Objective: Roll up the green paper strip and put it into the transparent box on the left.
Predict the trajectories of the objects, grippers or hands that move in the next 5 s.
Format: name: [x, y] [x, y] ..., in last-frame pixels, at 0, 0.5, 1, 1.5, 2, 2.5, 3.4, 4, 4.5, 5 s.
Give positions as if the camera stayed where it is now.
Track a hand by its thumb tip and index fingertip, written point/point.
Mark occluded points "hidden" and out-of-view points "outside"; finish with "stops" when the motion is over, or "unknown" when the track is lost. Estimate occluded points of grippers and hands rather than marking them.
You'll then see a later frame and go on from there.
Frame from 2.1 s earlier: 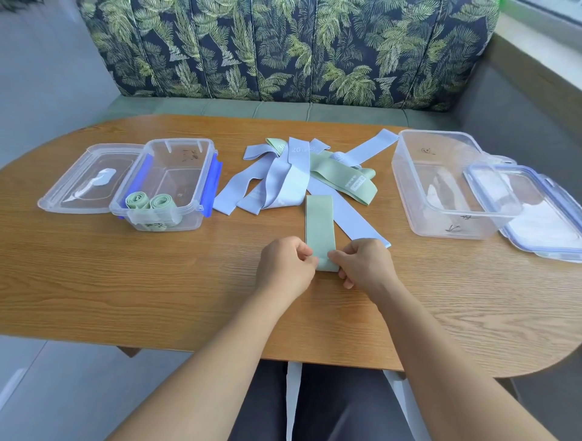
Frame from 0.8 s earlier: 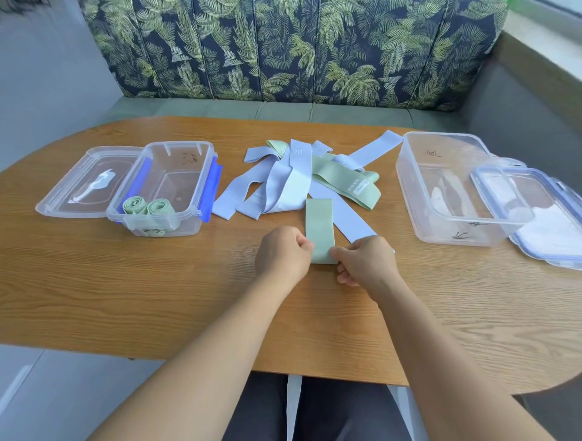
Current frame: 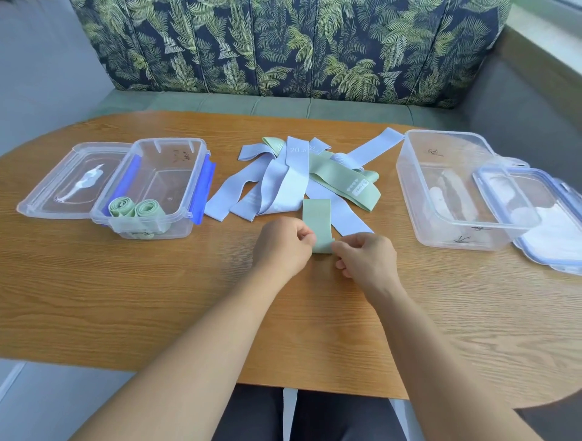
green paper strip: [317, 226] [316, 238] [321, 286] [322, 279] [323, 275] [321, 268] [323, 257] [321, 248] [290, 249] [202, 257]
left hand: [309, 234]/[312, 239] [304, 246]/[305, 241] [305, 292]/[303, 282] [309, 291]/[303, 284] [309, 269]/[306, 282] [311, 276]/[305, 270] [314, 239]/[303, 248] [325, 258]/[313, 243] [304, 259]/[284, 244] [217, 268]/[194, 255]
right hand: [337, 246]/[334, 253] [332, 255]/[330, 262] [337, 304]/[333, 313] [334, 282]/[341, 299] [336, 289]/[337, 293] [334, 272]/[340, 282] [329, 254]/[337, 259] [333, 242]/[338, 244] [298, 254]/[300, 226] [209, 270]/[191, 253]

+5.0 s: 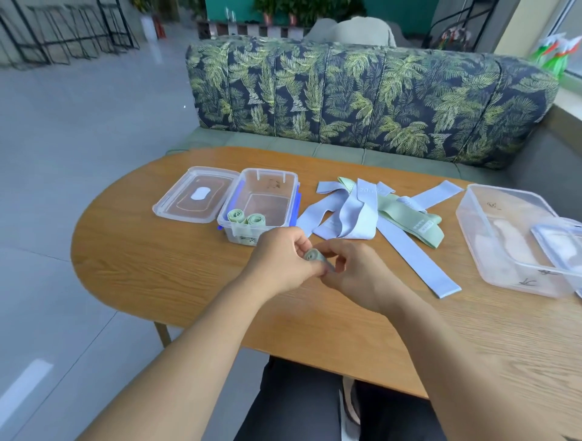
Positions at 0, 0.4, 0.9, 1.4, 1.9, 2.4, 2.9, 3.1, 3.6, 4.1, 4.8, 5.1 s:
green paper strip: [317, 259] [295, 261] [294, 247] [299, 248] [297, 247] [289, 239] [287, 237] [281, 229] [277, 198] [268, 223] stops
left hand: [330, 269]/[312, 256] [299, 277]/[302, 253] [296, 255]/[295, 241] [292, 255]/[294, 243] [300, 237]/[299, 239] [294, 253]/[295, 238] [293, 253]/[293, 236] [288, 242]/[289, 228] [269, 206]/[268, 199] [266, 217]/[267, 213] [271, 221]/[268, 214] [271, 218]/[268, 212]
right hand: [320, 270]/[307, 255] [292, 277]/[291, 263] [316, 236]/[307, 252] [303, 235]/[303, 243] [301, 229]/[298, 235] [297, 249]/[298, 222] [286, 242]/[286, 232] [282, 233]/[280, 226] [277, 200]/[279, 191] [266, 226]/[263, 219] [272, 216]/[267, 221] [272, 217]/[264, 218]

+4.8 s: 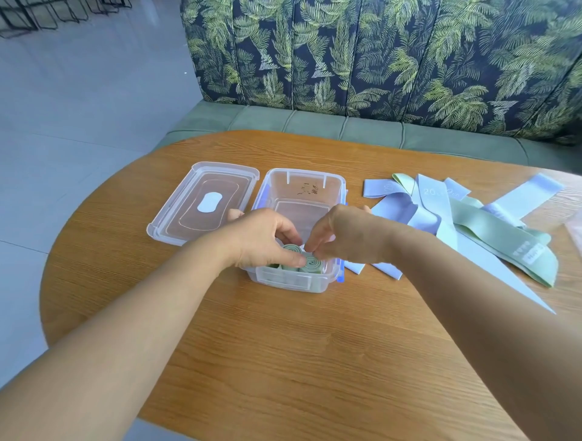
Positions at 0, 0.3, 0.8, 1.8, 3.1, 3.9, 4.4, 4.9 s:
green paper strip: [503, 239] [503, 239] [503, 239] [503, 239] [503, 239] [543, 168] outside outside
left hand: [314, 257]/[306, 241] [314, 252]/[307, 239] [314, 252]/[306, 239] [314, 248]/[301, 244] [458, 257]/[446, 240] [459, 281]/[449, 238] outside/[520, 162] outside
right hand: [314, 246]/[306, 254] [313, 249]/[304, 253] [314, 246]/[313, 252] [315, 242]/[310, 248] [578, 261]/[555, 253] [578, 166]/outside outside outside

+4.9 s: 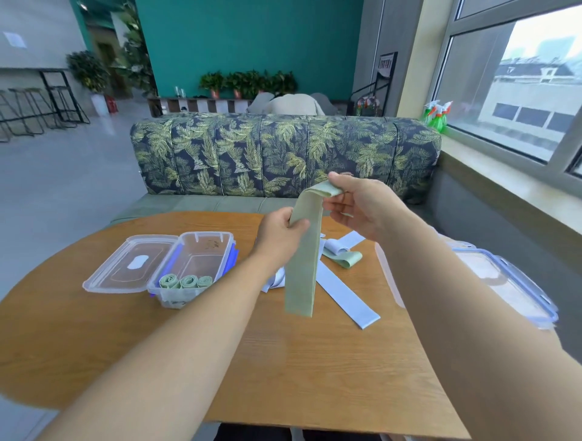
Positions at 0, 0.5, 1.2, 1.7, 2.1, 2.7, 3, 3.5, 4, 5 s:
green paper strip: [304, 244] [326, 301] [318, 299] [324, 306] stops
left hand: [310, 221]/[311, 226] [330, 320]/[336, 312] [306, 315]/[301, 299] [312, 313]/[311, 291] [311, 316]/[313, 305] [316, 367]/[317, 362] [317, 367]/[320, 367] [319, 363]/[319, 361] [324, 363]/[326, 365] [326, 358]/[327, 360]
right hand: [324, 176]/[326, 186] [330, 230]/[329, 230] [347, 292]/[340, 293] [347, 309]/[338, 304] [343, 320]/[336, 314] [330, 364]/[325, 361] [334, 368]/[329, 369] [335, 363]/[339, 364] [337, 366]/[340, 362] [337, 364]/[332, 364]

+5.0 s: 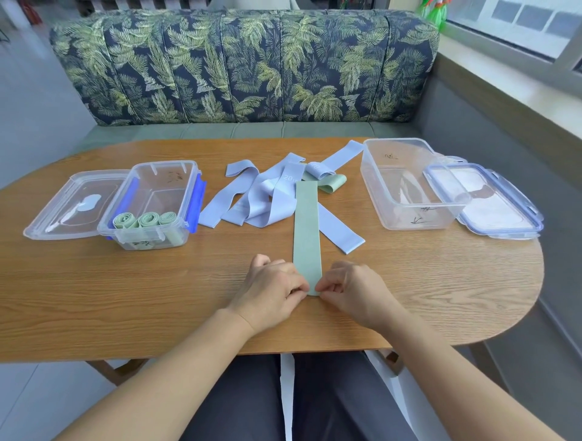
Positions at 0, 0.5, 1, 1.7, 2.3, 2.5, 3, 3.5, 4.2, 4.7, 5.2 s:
left hand: [309, 287]/[311, 288] [305, 287]/[304, 292] [307, 273]/[306, 282] [306, 271]/[311, 277] [297, 279]/[298, 275] [298, 271]/[300, 273] [299, 281]/[300, 286] [297, 272]/[296, 281] [296, 270]/[293, 262] [313, 273]/[318, 273] [312, 264]/[314, 268]
right hand: [321, 291]/[315, 292] [321, 285]/[315, 290] [324, 287]/[325, 290] [332, 275]/[323, 276] [314, 273]/[308, 273] [317, 270]/[310, 273] [325, 285]/[322, 287] [326, 282]/[331, 291] [323, 277]/[325, 283] [319, 272]/[329, 283] [320, 273]/[317, 277]

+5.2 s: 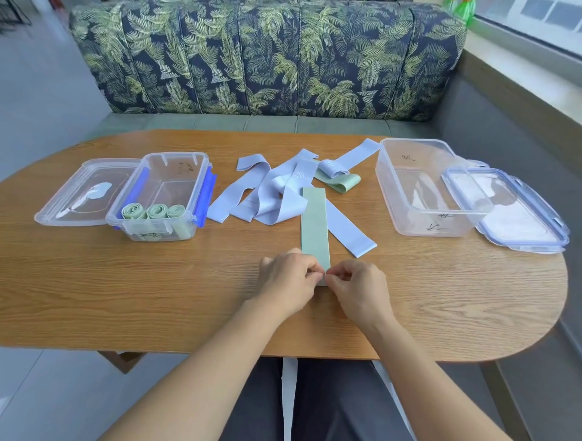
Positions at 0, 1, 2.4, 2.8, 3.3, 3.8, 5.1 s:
green paper strip: [315, 235] [315, 235] [324, 253] [323, 252] [324, 251] [324, 251] [323, 245]
left hand: [320, 266]/[322, 271] [305, 263]/[315, 265] [317, 282]/[318, 287] [314, 281]/[308, 272] [318, 280]/[319, 281] [321, 279]/[325, 277] [308, 274]/[314, 261]
right hand: [328, 276]/[325, 280] [333, 267]/[327, 272] [338, 281]/[349, 298] [339, 276]/[337, 278] [341, 274]/[340, 273] [337, 273]/[338, 274] [337, 272]/[329, 270]

